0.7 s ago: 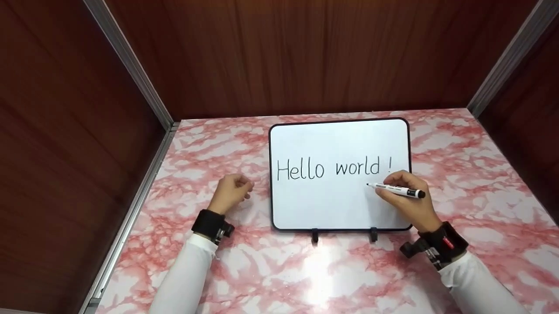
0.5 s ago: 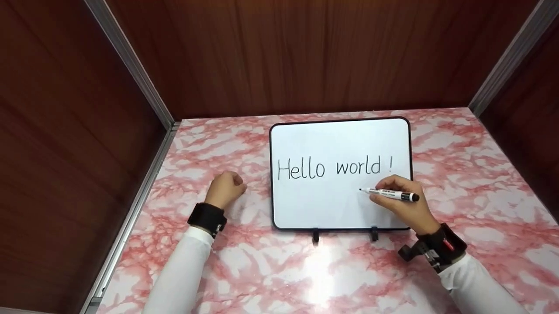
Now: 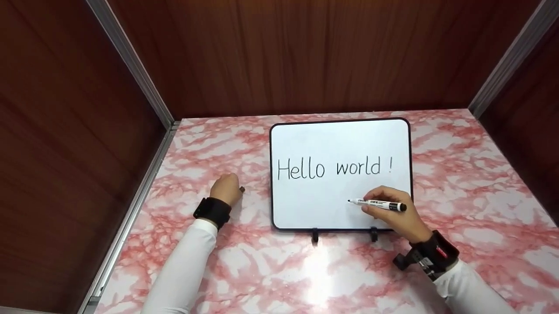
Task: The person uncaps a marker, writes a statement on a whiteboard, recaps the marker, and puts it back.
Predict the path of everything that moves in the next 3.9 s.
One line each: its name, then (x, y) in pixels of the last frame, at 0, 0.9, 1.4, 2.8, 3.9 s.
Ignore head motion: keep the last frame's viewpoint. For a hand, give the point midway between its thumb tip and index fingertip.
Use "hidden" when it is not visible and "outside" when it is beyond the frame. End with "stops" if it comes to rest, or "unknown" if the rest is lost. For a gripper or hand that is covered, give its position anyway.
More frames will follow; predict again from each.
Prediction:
white whiteboard marker: (379, 204) (369, 208) (360, 206) (353, 218) (350, 224)
black marker cap: (242, 189) (283, 188) (316, 205) (330, 216) (336, 223)
left hand: (244, 187) (286, 190) (320, 204) (332, 213) (335, 219)
right hand: (368, 201) (368, 206) (366, 206) (354, 218) (353, 224)

